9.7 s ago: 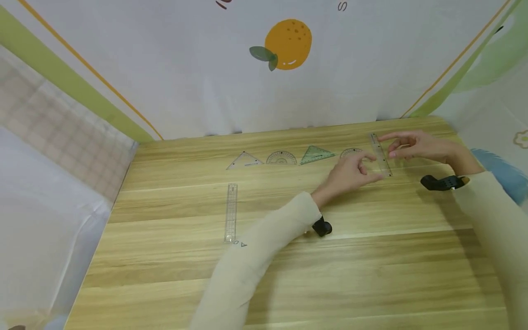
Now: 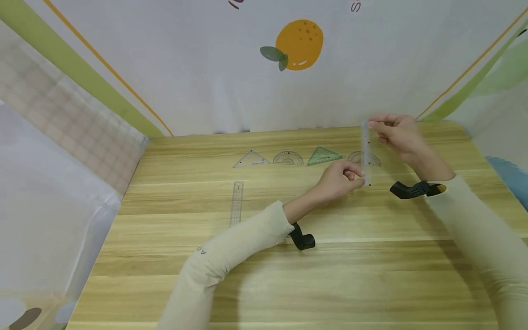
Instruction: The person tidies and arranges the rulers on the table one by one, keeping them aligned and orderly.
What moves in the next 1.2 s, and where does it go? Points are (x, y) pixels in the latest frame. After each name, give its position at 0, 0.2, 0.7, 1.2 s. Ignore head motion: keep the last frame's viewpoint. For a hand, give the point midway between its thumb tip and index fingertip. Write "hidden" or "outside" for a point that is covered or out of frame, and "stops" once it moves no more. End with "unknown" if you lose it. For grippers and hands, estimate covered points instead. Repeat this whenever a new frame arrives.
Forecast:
clear straight ruler with black dots: hidden (363, 155) (354, 159) (345, 160)

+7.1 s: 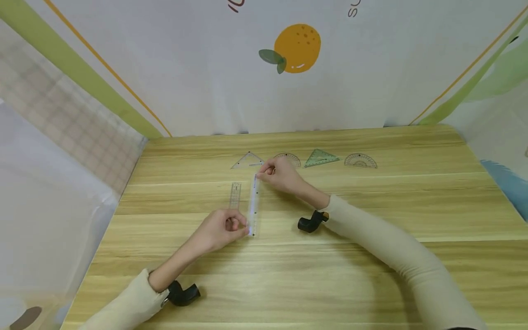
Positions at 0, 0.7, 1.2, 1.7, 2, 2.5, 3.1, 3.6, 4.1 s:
left hand: (243, 232) (240, 237) (240, 239) (239, 238) (239, 238) (239, 235) (240, 220) (235, 204) (228, 192)
right hand: (255, 177) (250, 182) (249, 184) (249, 185) (248, 185) (253, 178) (266, 177) (277, 178) (283, 176)

